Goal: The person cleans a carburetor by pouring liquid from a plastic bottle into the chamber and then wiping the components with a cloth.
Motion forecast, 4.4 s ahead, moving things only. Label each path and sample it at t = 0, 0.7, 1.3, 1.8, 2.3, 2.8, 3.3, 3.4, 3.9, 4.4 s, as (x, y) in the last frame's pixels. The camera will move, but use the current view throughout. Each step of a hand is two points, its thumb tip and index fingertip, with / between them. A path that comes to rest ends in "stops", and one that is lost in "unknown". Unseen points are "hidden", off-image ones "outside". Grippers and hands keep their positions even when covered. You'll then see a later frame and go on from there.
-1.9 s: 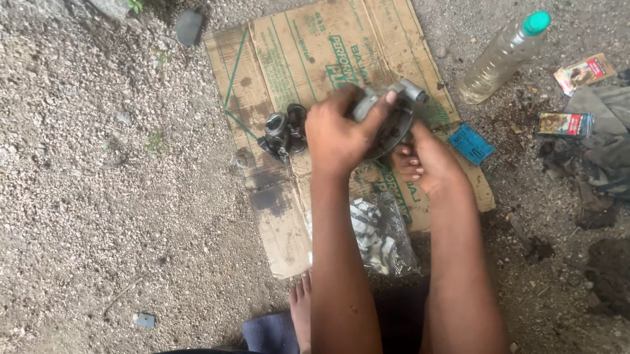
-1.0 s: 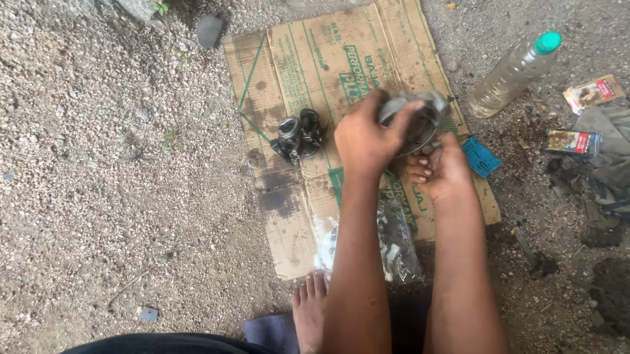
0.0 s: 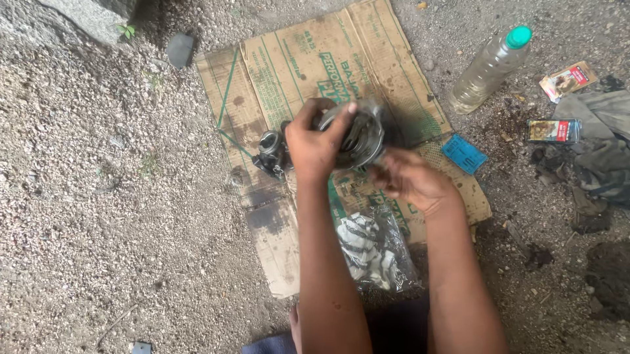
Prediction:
round silver metal engine housing with lever: (352, 135) (341, 147) (351, 142) (349, 132) (354, 130) (350, 132) (382, 114) (376, 112) (357, 109) (354, 124)
left hand: (355, 106)/(336, 108) (366, 130)/(332, 111) (313, 118)/(325, 128) (333, 127)/(311, 109) (338, 109)/(319, 134) (307, 112)/(326, 122) (365, 106)/(359, 90) (364, 99)/(354, 89) (334, 85)/(324, 120) (340, 97)/(329, 111)
right hand: (388, 161)/(372, 154) (328, 196)/(327, 190) (395, 140)/(391, 121) (390, 148)/(387, 143) (384, 153)/(384, 138) (388, 140)/(387, 124) (398, 151)/(389, 148) (389, 152)/(384, 149) (379, 142)/(376, 137) (363, 175)/(356, 163)

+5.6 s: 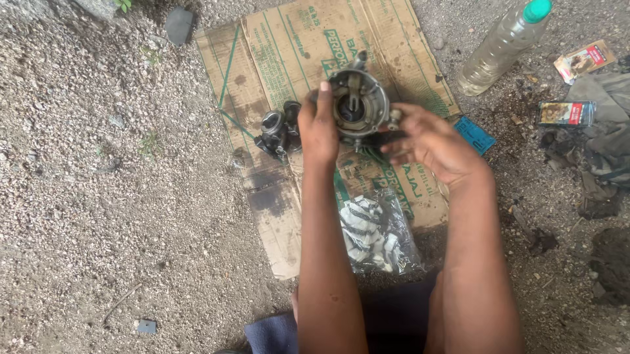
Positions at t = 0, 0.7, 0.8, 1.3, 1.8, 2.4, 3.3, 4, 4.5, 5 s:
round silver metal engine housing with lever: (356, 102) (383, 99) (380, 101) (366, 103) (349, 103) (328, 105) (344, 100) (341, 102) (330, 101) (333, 100)
left hand: (323, 83)/(327, 85) (362, 89)/(362, 67) (360, 89)/(360, 67) (339, 84)/(345, 73) (315, 81)/(325, 94) (292, 83)/(310, 104) (313, 80)/(322, 73) (308, 79)/(320, 73) (294, 80)/(307, 76) (299, 73)/(300, 89)
right hand: (407, 120)/(392, 115) (421, 106)/(397, 117) (416, 107)/(400, 116) (402, 111)/(391, 121) (386, 111)/(382, 120) (360, 120)/(361, 124) (395, 103)/(384, 134) (386, 113)/(387, 151) (374, 122)/(385, 141) (355, 140)/(356, 146)

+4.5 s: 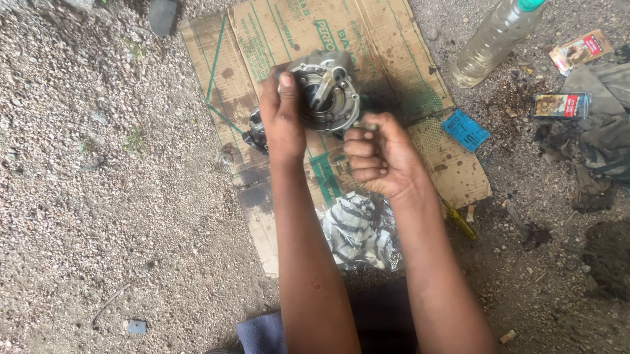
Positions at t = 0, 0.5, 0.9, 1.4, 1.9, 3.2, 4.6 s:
round silver metal engine housing with lever: (324, 95) (327, 94) (310, 115) (332, 94) (368, 76) (355, 76) (319, 72)
left hand: (286, 73)/(299, 70) (292, 66)/(293, 83) (280, 88)/(278, 114) (298, 71)/(308, 83) (339, 59)/(347, 56) (319, 57)/(326, 56) (279, 49)/(292, 51)
right hand: (369, 117)/(380, 135) (349, 135)/(351, 141) (346, 143)/(351, 123) (371, 123)/(360, 146) (404, 84)/(393, 115) (396, 85)/(391, 113) (347, 111)/(346, 115)

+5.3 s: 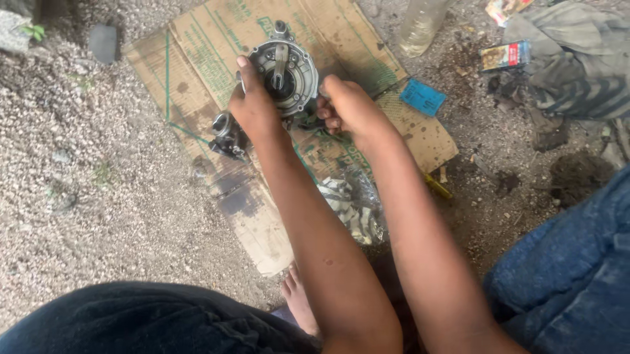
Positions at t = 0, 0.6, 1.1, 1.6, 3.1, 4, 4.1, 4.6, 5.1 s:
round silver metal engine housing with lever: (283, 78) (293, 77) (299, 79) (298, 80) hidden (309, 149) (311, 136) (334, 126) (335, 133)
yellow-handled screwdriver: (434, 184) (434, 184) (434, 184) (434, 184) (434, 184) (369, 155) (357, 155) (362, 161) (356, 164)
left hand: (239, 58)/(267, 69) (247, 49)/(274, 53) (256, 55)/(279, 58) (257, 58)/(279, 64) (266, 47)/(257, 65) (295, 143)/(289, 151) (300, 134)/(290, 138) (340, 145)/(314, 126) (344, 154)/(316, 122)
right hand: (325, 86)/(324, 103) (333, 90)/(330, 108) (339, 91)/(333, 107) (340, 89)/(331, 108) (353, 34)/(350, 22) (376, 163)/(369, 129) (369, 162)/(358, 134) (366, 162)/(360, 150) (364, 162)/(356, 151)

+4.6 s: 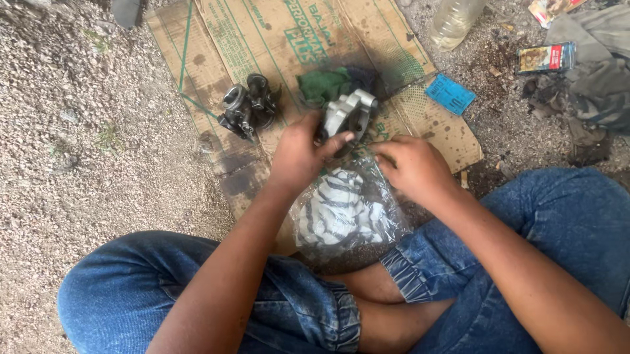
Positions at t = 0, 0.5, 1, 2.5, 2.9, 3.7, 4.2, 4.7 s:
left hand: (351, 138)/(326, 117) (355, 148)/(328, 113) (356, 149)/(326, 111) (354, 148)/(327, 112) (353, 146)/(329, 113) (349, 160)/(323, 119) (341, 165)/(327, 115) (350, 159)/(324, 120)

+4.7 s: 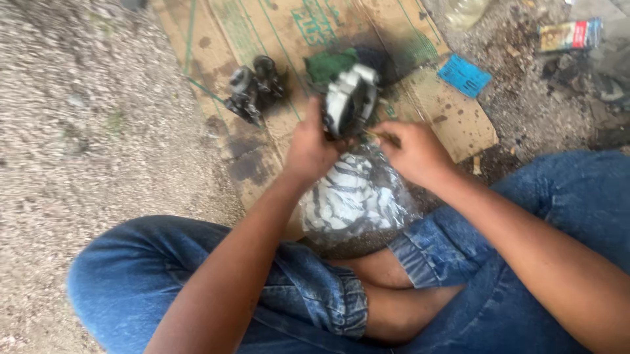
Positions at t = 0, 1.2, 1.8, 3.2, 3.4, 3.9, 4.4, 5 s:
round silver metal engine housing with lever: (350, 100) (346, 86) (349, 94) (350, 112) stops
yellow-handled screwdriver: (377, 137) (369, 123) (397, 100) (375, 134) (374, 137) (373, 133) stops
left hand: (353, 140)/(327, 101) (346, 131)/(322, 95) (334, 127)/(321, 84) (356, 111)/(354, 81) stops
right hand: (378, 139)/(373, 129) (372, 132)/(367, 124) (402, 112)/(397, 101) (377, 139)/(369, 134) (375, 139)/(368, 134) (376, 135)/(372, 131) stops

